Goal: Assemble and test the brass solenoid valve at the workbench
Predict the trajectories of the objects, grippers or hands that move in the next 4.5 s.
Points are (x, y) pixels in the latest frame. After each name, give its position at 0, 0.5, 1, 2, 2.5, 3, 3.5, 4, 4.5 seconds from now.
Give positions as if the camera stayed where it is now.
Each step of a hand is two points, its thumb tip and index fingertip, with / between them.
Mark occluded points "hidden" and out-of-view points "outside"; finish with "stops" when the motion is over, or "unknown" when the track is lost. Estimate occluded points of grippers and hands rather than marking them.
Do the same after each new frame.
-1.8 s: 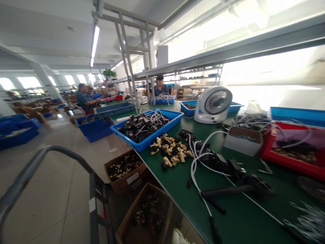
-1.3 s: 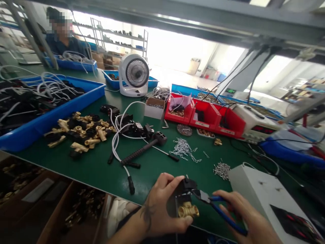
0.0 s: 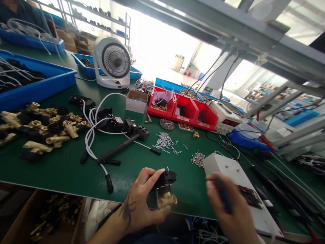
blue-handled cutting pliers: (222, 192) (197, 191) (230, 200) (197, 201) (180, 201) (224, 197) (198, 193) (193, 195) (233, 199)
left hand: (162, 203)/(164, 170) (162, 203)/(165, 170) (164, 205)/(165, 171) (163, 201)/(162, 178) (163, 200)/(159, 188) (163, 202)/(158, 189) stops
right hand: (210, 185)/(203, 179) (206, 186)/(197, 183) (212, 189)/(204, 186) (184, 201)/(177, 182) (177, 197)/(169, 184) (209, 183)/(204, 179) (210, 188)/(200, 184) (208, 188)/(197, 185) (213, 188)/(204, 184)

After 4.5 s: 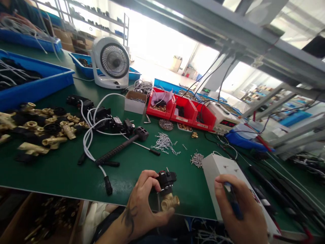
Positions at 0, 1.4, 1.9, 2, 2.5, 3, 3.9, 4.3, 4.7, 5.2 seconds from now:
blue-handled cutting pliers: (232, 199) (184, 206) (187, 196) (194, 196) (233, 200) (183, 195) (227, 199) (204, 198) (188, 195) (195, 196)
right hand: (213, 188)/(204, 184) (176, 205)/(165, 189) (204, 191)/(195, 188) (206, 191)/(198, 187) (210, 188)/(204, 185) (205, 191)/(192, 188) (213, 190)/(203, 184) (211, 193)/(200, 187) stops

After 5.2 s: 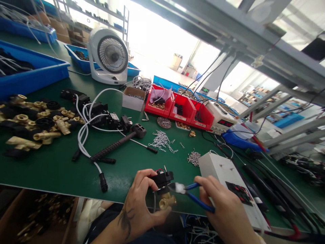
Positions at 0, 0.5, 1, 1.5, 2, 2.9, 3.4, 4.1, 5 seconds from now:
brass valve with black actuator housing: (164, 188) (164, 187) (163, 186) (163, 187) (164, 186) (162, 182) (174, 185) (192, 191) (184, 208)
blue-handled cutting pliers: (190, 192) (195, 193) (177, 204) (200, 192) (199, 195) (185, 184) hidden hidden (193, 183)
left hand: (160, 201)/(155, 191) (161, 200)/(155, 190) (162, 201)/(158, 187) (160, 201)/(155, 189) (160, 200)/(155, 189) (159, 198)/(154, 183) (172, 202)/(171, 182) (177, 192)/(189, 184) (201, 227)/(176, 182)
right hand: (206, 190)/(194, 184) (204, 189)/(193, 184) (174, 199)/(162, 183) (190, 186)/(184, 179) (204, 188)/(194, 182) (184, 184)/(181, 179) (188, 183)/(180, 159) (204, 195)/(190, 166) (220, 158)/(217, 158)

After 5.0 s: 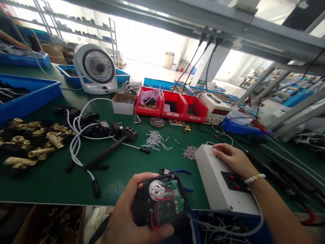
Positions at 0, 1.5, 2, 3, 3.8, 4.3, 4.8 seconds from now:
brass valve with black actuator housing: (161, 202) (160, 192) (159, 187) (159, 187) (159, 187) (159, 187) (153, 188)
left hand: (176, 219)/(157, 178) (160, 193)/(152, 169) (147, 172)/(161, 173) (146, 172)/(160, 173) (147, 170)/(158, 168) (149, 172)/(151, 161) (140, 172)/(156, 169)
right hand: (211, 149)/(212, 149) (216, 145)/(216, 154) stops

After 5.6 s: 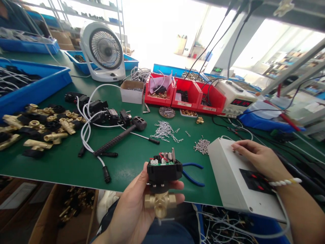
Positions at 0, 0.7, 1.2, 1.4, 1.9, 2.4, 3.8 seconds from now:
brass valve with black actuator housing: (164, 181) (163, 179) (148, 186) (144, 189) (146, 192) (150, 193) (172, 179)
left hand: (149, 164)/(171, 168) (148, 162)/(169, 167) (155, 173)/(171, 175) (151, 175)/(170, 175) (147, 177)/(170, 181) (151, 176)/(167, 182) (159, 166)/(158, 152)

